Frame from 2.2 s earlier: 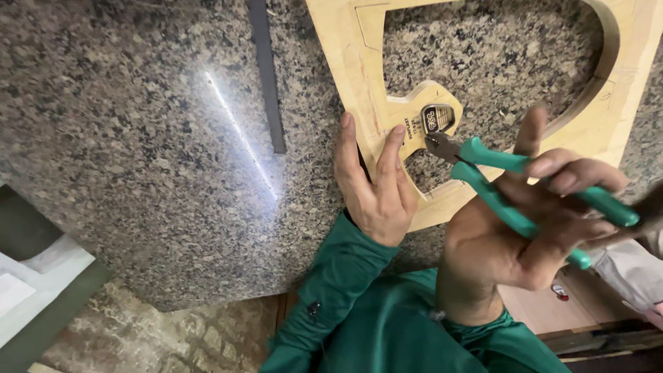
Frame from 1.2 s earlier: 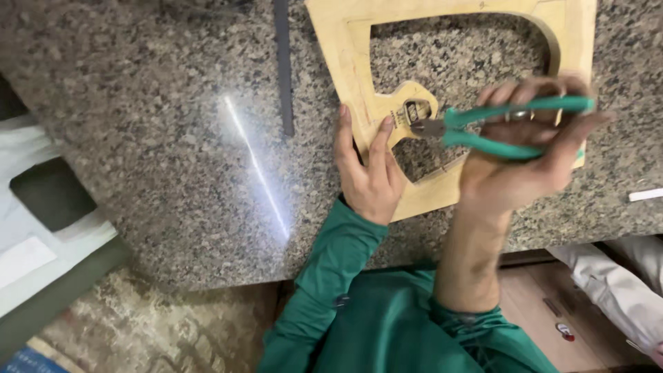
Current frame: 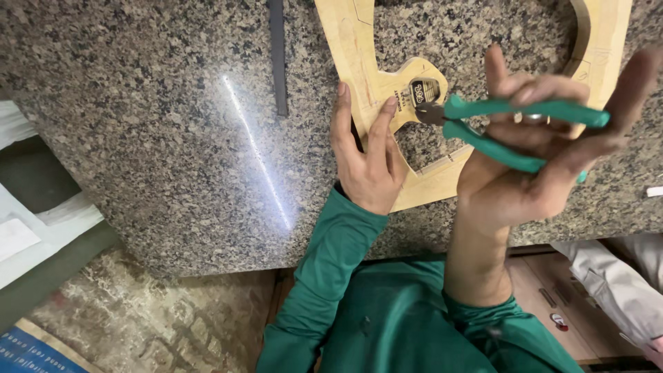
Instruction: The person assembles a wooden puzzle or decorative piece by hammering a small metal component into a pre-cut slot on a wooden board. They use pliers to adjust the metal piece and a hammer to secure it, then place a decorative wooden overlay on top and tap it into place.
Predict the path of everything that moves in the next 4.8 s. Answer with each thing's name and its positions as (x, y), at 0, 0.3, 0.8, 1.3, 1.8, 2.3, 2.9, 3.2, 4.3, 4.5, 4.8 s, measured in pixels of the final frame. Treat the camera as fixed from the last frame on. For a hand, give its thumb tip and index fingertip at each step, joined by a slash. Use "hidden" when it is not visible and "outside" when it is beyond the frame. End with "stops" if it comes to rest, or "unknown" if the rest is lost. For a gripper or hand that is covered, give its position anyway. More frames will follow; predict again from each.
green-handled cutting pliers: (502, 130) (496, 122) (516, 108) (501, 109) (505, 91) (594, 157) (583, 122) (549, 96) (533, 100) stops
left hand: (381, 135)/(389, 99) (382, 135)/(389, 98) (381, 139)/(389, 108) (381, 137)/(389, 108) (379, 139)/(384, 112) (425, 119)/(418, 86) (411, 119)/(420, 98) (407, 124)/(424, 95) (405, 123)/(422, 86) (405, 122)/(422, 83) (404, 119)/(422, 80)
right hand: (615, 151)/(615, 84) (634, 147)/(548, 110) (649, 75)/(581, 52) (651, 91)/(550, 87) (660, 55)/(583, 37) outside outside outside/(649, 60) (647, 72)/(621, 49) (661, 67)/(626, 52) outside/(621, 63)

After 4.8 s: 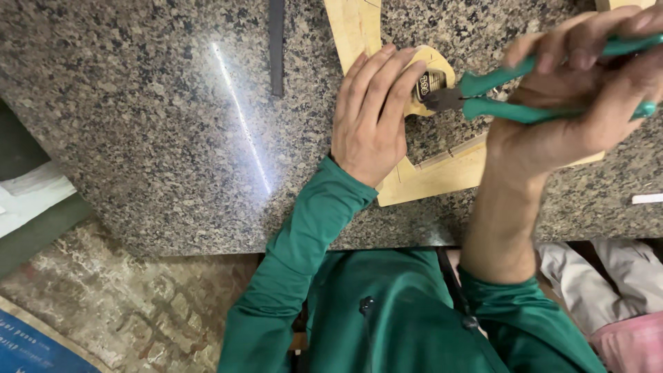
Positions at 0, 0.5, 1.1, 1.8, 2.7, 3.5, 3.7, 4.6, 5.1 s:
green-handled cutting pliers: (523, 89) (533, 83) (516, 114) (516, 118) (519, 95) (517, 74) (524, 73) (535, 80) (546, 85)
left hand: (396, 100)/(417, 60) (395, 100)/(415, 63) (393, 100)/(414, 60) (394, 100)/(415, 59) (390, 106)/(412, 63) (393, 106)/(415, 67) (392, 106)/(413, 66) (395, 109)/(418, 72) (395, 111)/(422, 74)
right hand: (662, 62)/(615, 53) outside (633, 122)/(640, 78) (655, 132)/(622, 96) (657, 86)/(628, 48) outside/(606, 36) outside/(607, 51) outside/(586, 62) outside/(577, 67)

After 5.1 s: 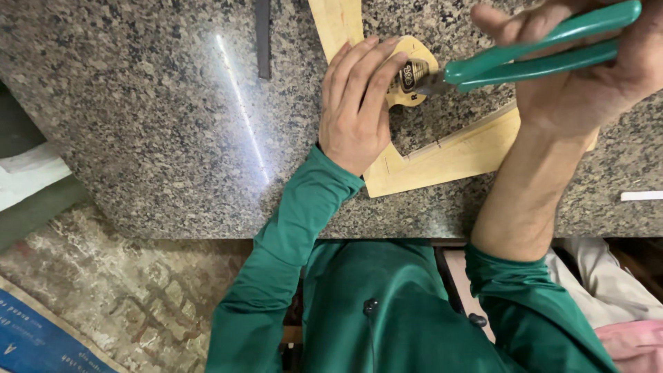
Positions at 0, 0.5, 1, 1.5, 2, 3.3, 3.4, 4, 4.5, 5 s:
green-handled cutting pliers: (518, 60) (509, 56) (523, 53) (585, 121) (589, 145) (593, 103) (580, 87) stops
left hand: (376, 93)/(399, 53) (376, 92)/(399, 57) (378, 92)/(401, 53) (402, 105)/(399, 82) (389, 95)/(385, 82) (380, 47)/(373, 34) (374, 44)/(371, 20) (376, 54)/(364, 11) (369, 37)/outside (361, 52)/(355, 15)
right hand: (660, 28)/(548, 42) (657, 25)/(562, 32) outside/(625, 41) outside outside (595, 174)/(594, 156) (558, 177)/(556, 159) (491, 152)/(507, 144) (492, 151)/(512, 143) (528, 166)/(542, 161)

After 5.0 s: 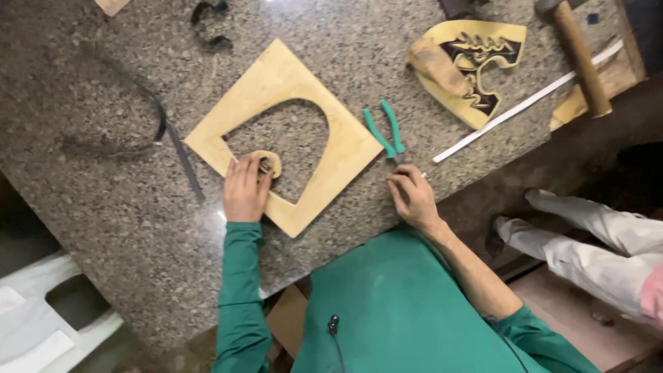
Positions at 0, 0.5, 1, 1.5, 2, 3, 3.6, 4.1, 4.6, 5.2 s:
square plywood board with cutout: (284, 142) (284, 142) (284, 142) (284, 142) (284, 142) (284, 142) (300, 154) (307, 155) (304, 160) (299, 158)
wooden insert with black shoe pattern: (471, 70) (447, 53) (472, 123) (307, 151) (327, 148) (278, 156) (294, 147) (307, 146) stops
curved thin steel strip: (150, 140) (150, 140) (150, 140) (150, 140) (134, 136) (193, 254) (232, 224) (241, 230) stops
left hand: (269, 173)/(255, 159) (272, 172)/(255, 158) (263, 165)/(246, 152) (208, 193)/(194, 181) (148, 155)/(122, 148) (201, 240)/(191, 238) (248, 241)/(241, 238) (276, 228)/(262, 222) (299, 222)/(282, 208) (298, 219)/(282, 206)
right hand: (391, 183)/(393, 175) (443, 118)/(452, 70) (501, 137)/(482, 123) (308, 185)/(309, 149) (333, 172)/(320, 117) (284, 187)/(299, 142) (286, 168)/(249, 130) (293, 167)/(276, 122) (294, 163)/(272, 126) (298, 179)/(279, 151)

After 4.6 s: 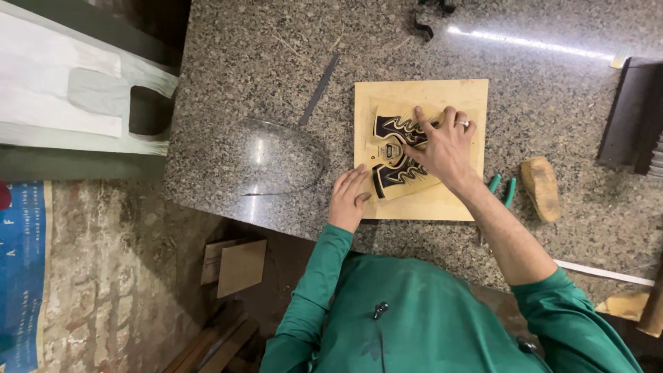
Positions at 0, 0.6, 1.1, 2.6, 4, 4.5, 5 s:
square plywood board with cutout: (421, 151) (421, 146) (446, 154) (447, 160) stops
wooden insert with black shoe pattern: (418, 150) (421, 148) (441, 154) stops
worn wooden block: (541, 189) (541, 189) (541, 189) (523, 211) (474, 171) (455, 147) (449, 140)
left hand: (365, 194)/(366, 172) (366, 191)/(366, 171) (375, 135)/(384, 121) (398, 189)/(407, 180) (419, 167)/(421, 166) (413, 163)/(419, 159) (410, 167)/(418, 161)
right hand: (404, 149)/(418, 109) (399, 162)/(406, 130) (472, 162)/(494, 145) (539, 218)/(521, 216) (465, 188)/(489, 158) (452, 165)/(469, 126) (445, 160)/(459, 121)

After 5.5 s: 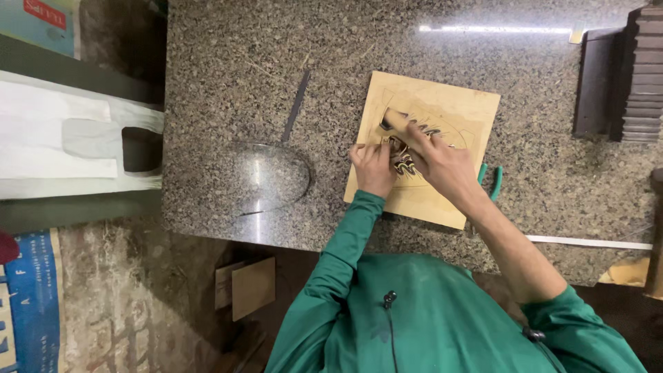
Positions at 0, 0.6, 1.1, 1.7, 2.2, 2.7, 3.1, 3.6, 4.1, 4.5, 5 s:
worn wooden block: (410, 135) (413, 155) (422, 158) (407, 151) (393, 156) (396, 151) (400, 148) (380, 154) (389, 149) (414, 136) (403, 144)
left hand: (386, 159)/(389, 148) (384, 156)/(387, 140) (369, 170)/(355, 147) (367, 167)/(355, 144) (362, 169)/(361, 149) (359, 171)/(363, 152) (361, 168)/(354, 144) (362, 167)/(349, 140) (367, 168)/(351, 143) stops
right hand: (410, 153)/(412, 124) (414, 171)/(419, 142) (407, 179)/(415, 154) (396, 177)/(402, 154) (393, 175)/(396, 152) (394, 178)/(400, 149) (392, 179)/(398, 149) (382, 173)/(380, 146) (388, 175)/(391, 144) (411, 170)/(419, 137) (404, 155)/(409, 122)

